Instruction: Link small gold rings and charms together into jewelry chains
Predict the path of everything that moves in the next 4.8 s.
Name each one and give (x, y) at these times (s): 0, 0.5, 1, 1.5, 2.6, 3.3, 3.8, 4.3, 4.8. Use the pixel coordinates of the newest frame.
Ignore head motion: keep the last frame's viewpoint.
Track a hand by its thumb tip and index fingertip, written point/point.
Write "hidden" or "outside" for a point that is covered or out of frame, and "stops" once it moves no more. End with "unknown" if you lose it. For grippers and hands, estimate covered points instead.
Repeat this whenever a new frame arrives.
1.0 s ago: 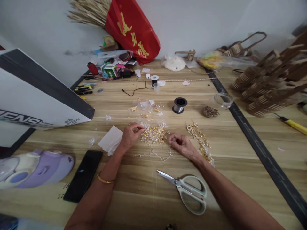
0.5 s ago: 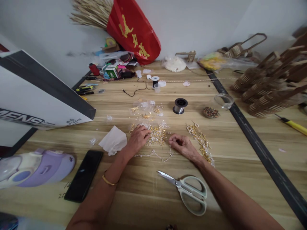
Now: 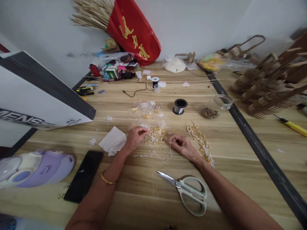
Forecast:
left hand: (149, 133)/(150, 133) (148, 133)/(148, 133) (148, 133)/(148, 133) (148, 133)/(147, 133) (149, 136)/(151, 136) (153, 137)/(153, 138) (149, 134)/(150, 136) (149, 134)/(149, 134) (148, 132)/(147, 133)

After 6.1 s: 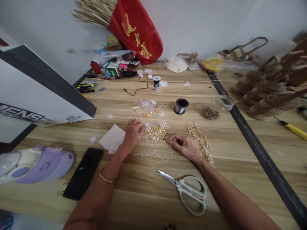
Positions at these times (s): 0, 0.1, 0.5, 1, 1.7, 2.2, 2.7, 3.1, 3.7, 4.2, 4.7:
left hand: (142, 128)/(146, 127) (149, 131)/(150, 132) (153, 136)/(153, 137) (150, 132)/(151, 133) (150, 130)/(148, 129) (149, 131)/(150, 129) (153, 134)/(154, 133) (157, 137)/(156, 133) (163, 140)/(162, 137) (164, 143)/(166, 138) (163, 143)/(166, 138)

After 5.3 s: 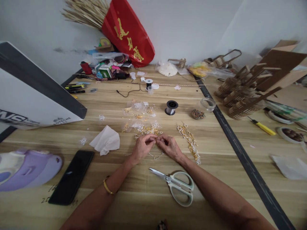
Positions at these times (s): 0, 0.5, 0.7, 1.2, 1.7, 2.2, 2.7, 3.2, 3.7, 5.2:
left hand: (155, 142)/(158, 138) (154, 141)/(157, 137) (154, 142)/(157, 137) (155, 142)/(158, 137) (152, 143)/(155, 139) (156, 144)/(156, 140) (154, 142)/(156, 142) (152, 140)/(153, 140) (152, 140)/(153, 140) (158, 153)/(155, 151)
right hand: (158, 142)/(158, 144) (158, 141)/(157, 143) (157, 142)/(157, 143) (157, 142)/(157, 144) (157, 142)/(157, 143) (157, 142)/(157, 144) (157, 141)/(157, 143) (161, 137)/(158, 137) (161, 141)/(158, 137) (164, 140)/(160, 138)

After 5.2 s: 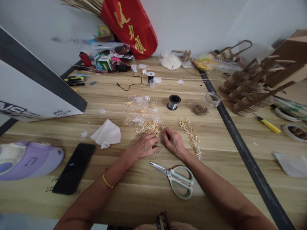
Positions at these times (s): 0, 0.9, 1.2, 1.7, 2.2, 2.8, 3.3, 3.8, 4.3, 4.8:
left hand: (159, 147)/(156, 146) (154, 135)/(154, 137) (153, 133)/(152, 134) (155, 135)/(154, 136) (156, 136)/(154, 136) (156, 135)/(157, 137) (157, 135)/(158, 134) (157, 135)/(158, 131) (155, 135)/(158, 132) (156, 136)/(158, 137)
right hand: (165, 135)/(162, 133) (165, 133)/(163, 130) (164, 133)/(163, 135) (162, 137)/(160, 134) (171, 126)/(167, 125) (158, 138)/(158, 137) (160, 134)/(160, 134) (159, 136)/(157, 134) (159, 136)/(158, 138) (159, 137)/(158, 138)

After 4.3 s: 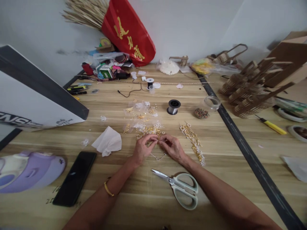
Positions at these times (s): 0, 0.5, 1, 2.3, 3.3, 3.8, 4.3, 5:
left hand: (156, 141)/(159, 138) (157, 142)/(159, 143) (156, 143)/(157, 144) (156, 143)/(158, 145) (158, 144)/(159, 146) (158, 143)/(159, 145) stops

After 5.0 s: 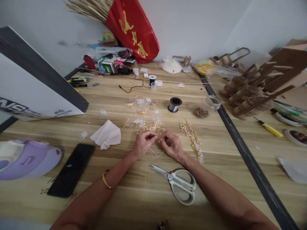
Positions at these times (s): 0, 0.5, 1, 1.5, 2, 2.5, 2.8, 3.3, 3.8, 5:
left hand: (158, 137)/(159, 138) (158, 137)/(159, 138) (158, 138)/(159, 138) (158, 138)/(160, 137) (159, 139)/(160, 136) (159, 137)/(160, 137) (159, 137)/(158, 138) (156, 133)/(156, 135) (160, 137)/(159, 138) (163, 147)/(162, 145)

